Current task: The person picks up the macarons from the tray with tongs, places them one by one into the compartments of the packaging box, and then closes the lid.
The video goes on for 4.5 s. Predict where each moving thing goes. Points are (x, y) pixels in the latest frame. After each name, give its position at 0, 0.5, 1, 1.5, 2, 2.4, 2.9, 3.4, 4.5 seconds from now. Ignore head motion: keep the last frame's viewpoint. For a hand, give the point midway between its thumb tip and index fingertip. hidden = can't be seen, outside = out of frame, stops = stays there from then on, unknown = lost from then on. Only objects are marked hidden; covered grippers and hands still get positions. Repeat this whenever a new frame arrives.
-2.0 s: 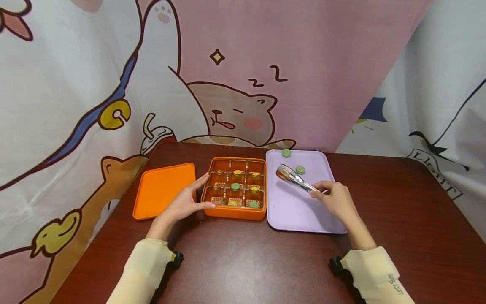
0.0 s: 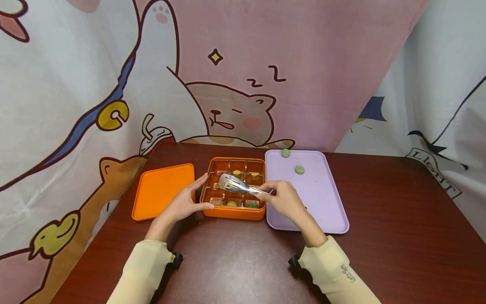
metal tongs: (245, 188) (238, 192) (236, 195) (236, 195) (239, 190) (247, 186) (260, 181) (273, 179) (296, 180)
yellow macaron: (226, 182) (219, 187) (216, 192) (214, 201) stops
right hand: (262, 195) (255, 198) (251, 200) (251, 199) (256, 194) (264, 191) (275, 188) (288, 186) (312, 188)

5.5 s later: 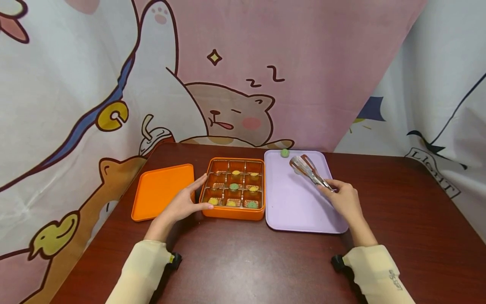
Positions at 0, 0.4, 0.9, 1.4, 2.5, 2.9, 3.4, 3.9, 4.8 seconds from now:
metal tongs: (313, 176) (313, 177) (313, 177) (315, 175) (310, 179) (307, 178) (297, 180) (287, 178) (249, 180)
green macaron: (298, 171) (298, 171) (298, 171) (298, 171) (296, 169) (290, 168) (280, 171) (270, 169) hidden
right hand: (327, 183) (326, 184) (326, 185) (326, 183) (324, 187) (322, 188) (314, 190) (304, 189) (266, 189)

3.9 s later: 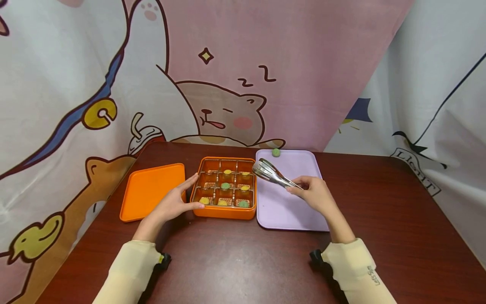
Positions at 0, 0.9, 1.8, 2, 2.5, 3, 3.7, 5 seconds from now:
metal tongs: (278, 177) (240, 179) (229, 181) (229, 181) (236, 177) (256, 167) (283, 153) (292, 158)
green macaron: (261, 168) hidden (208, 184) stops
right hand: (294, 188) (257, 188) (244, 187) (244, 187) (251, 185) (271, 175) (296, 162) (304, 166)

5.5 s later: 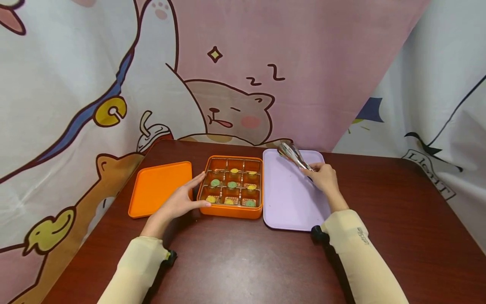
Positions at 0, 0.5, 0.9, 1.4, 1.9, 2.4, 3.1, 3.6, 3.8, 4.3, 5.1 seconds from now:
metal tongs: (298, 160) (300, 163) (299, 165) (298, 167) (299, 168) (298, 167) (286, 161) (269, 160) (263, 160) (249, 163) (249, 166)
green macaron: (283, 152) (283, 152) (280, 155) (278, 157) (280, 157) (277, 154) (262, 148) (247, 148) (241, 148) (225, 153) (220, 171)
right hand: (311, 169) (311, 172) (311, 174) (312, 176) (315, 178) (313, 176) (301, 171) (286, 169) (280, 169) (266, 171) (264, 172)

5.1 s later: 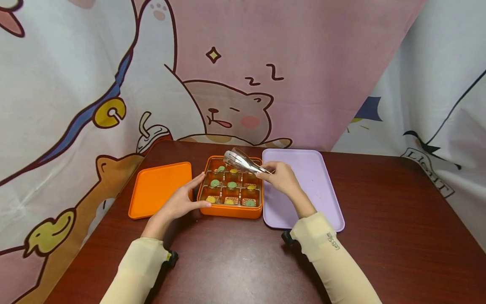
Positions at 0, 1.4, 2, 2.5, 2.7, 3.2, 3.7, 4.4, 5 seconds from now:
metal tongs: (248, 165) (331, 178) (335, 190) (342, 196) (348, 200) stops
right hand: (264, 172) (346, 189) (351, 199) (352, 194) (354, 190) (338, 183) (292, 173) (214, 187) (192, 214)

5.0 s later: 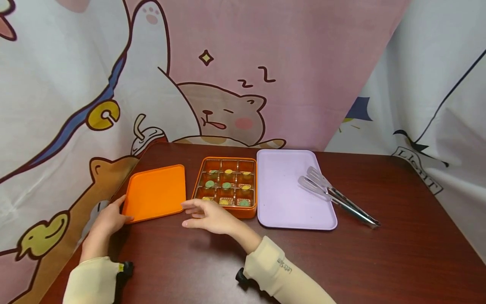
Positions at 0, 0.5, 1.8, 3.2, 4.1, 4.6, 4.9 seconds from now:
orange box lid: (155, 193) (154, 196) (153, 191) (214, 169) (226, 182) stops
right hand: (187, 214) (185, 218) (187, 201) (262, 163) (260, 176) stops

